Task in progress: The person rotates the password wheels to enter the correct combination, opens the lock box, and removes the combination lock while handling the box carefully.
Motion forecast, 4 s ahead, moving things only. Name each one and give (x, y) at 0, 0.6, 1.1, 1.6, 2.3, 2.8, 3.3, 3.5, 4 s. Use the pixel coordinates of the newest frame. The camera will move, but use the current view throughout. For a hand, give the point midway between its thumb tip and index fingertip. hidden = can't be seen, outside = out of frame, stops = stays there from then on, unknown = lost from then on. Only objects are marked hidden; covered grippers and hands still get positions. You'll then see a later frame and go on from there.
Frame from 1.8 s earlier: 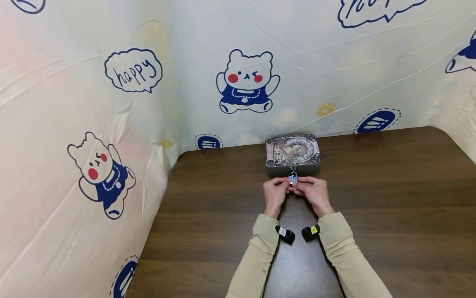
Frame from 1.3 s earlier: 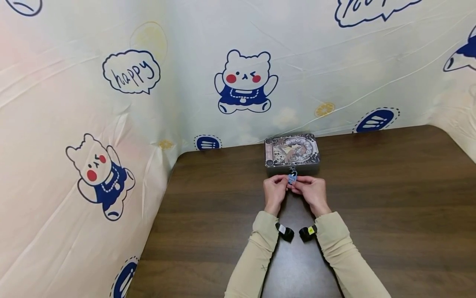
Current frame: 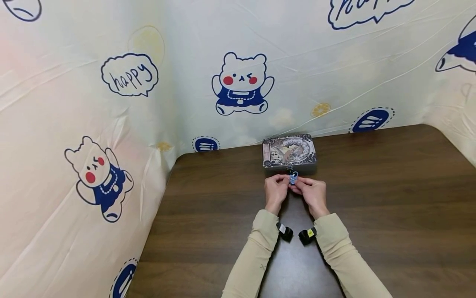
small blue combination padlock: (293, 179) (296, 185) (299, 188) (307, 193) (322, 193) (329, 195) stops
left hand: (283, 177) (287, 187) (291, 190) (298, 193) (313, 194) (320, 194) stops
right hand: (289, 180) (292, 185) (296, 188) (304, 194) (319, 195) (326, 197) stops

